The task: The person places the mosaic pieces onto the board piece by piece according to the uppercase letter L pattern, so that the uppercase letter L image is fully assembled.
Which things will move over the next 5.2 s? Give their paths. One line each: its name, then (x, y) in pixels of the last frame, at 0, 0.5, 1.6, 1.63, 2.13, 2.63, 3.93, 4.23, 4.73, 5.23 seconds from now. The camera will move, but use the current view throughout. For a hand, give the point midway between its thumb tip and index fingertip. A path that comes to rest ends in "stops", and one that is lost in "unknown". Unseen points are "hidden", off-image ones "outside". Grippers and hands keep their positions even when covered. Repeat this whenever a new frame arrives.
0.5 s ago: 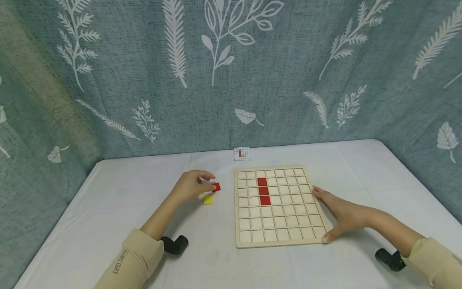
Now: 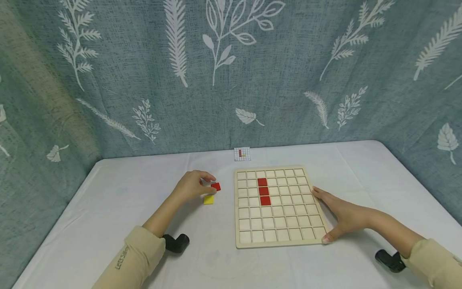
red square mosaic tile: (216, 187) (216, 187) (215, 186) (215, 186) (216, 186) (215, 183) (227, 184) (231, 185) (244, 191) (258, 197)
left hand: (208, 185) (208, 185) (209, 186) (209, 186) (209, 187) (209, 183) (220, 185) (225, 186) (237, 192) (251, 198)

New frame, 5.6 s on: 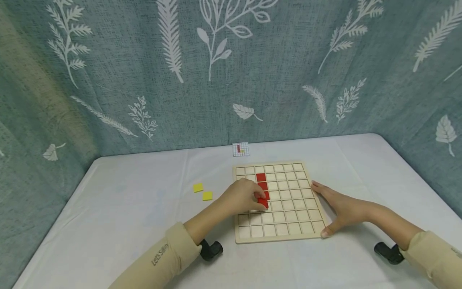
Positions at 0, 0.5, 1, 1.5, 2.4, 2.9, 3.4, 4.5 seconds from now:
left hand: (256, 203) (258, 205) (258, 206) (258, 206) (253, 203) (231, 200) (205, 200) (200, 195)

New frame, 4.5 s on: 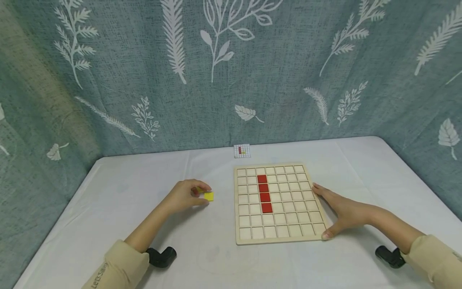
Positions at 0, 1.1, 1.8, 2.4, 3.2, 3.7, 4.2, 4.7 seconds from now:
yellow square mosaic tile: (209, 197) (210, 199) (210, 200) (211, 202) (212, 192) (221, 192) (243, 193) (261, 196)
left hand: (201, 195) (203, 199) (203, 201) (204, 203) (206, 193) (213, 193) (235, 194) (252, 197)

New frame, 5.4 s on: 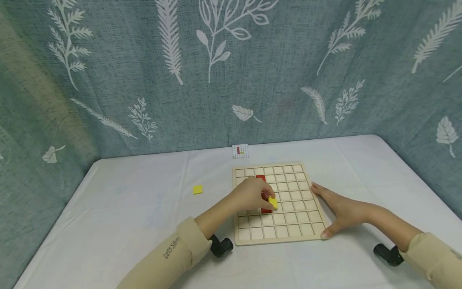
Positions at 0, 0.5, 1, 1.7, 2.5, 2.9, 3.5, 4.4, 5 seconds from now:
left hand: (264, 202) (269, 206) (269, 207) (271, 195) (235, 193) (209, 186) (188, 181) stops

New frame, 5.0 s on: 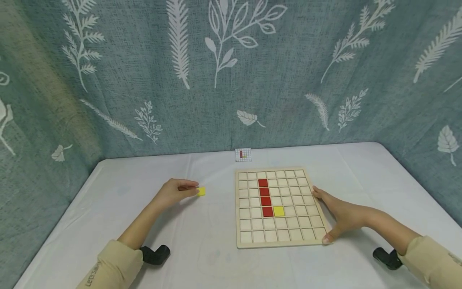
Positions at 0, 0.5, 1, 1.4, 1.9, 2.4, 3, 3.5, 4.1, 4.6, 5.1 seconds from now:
yellow square mosaic tile: (201, 192) (202, 192) (202, 192) (202, 192) (202, 193) (207, 194) (212, 191) (224, 194) (255, 192) (274, 195) (287, 206)
left hand: (191, 186) (194, 189) (194, 191) (195, 192) (196, 194) (201, 195) (205, 193) (217, 196) (246, 193) (265, 196) (277, 206)

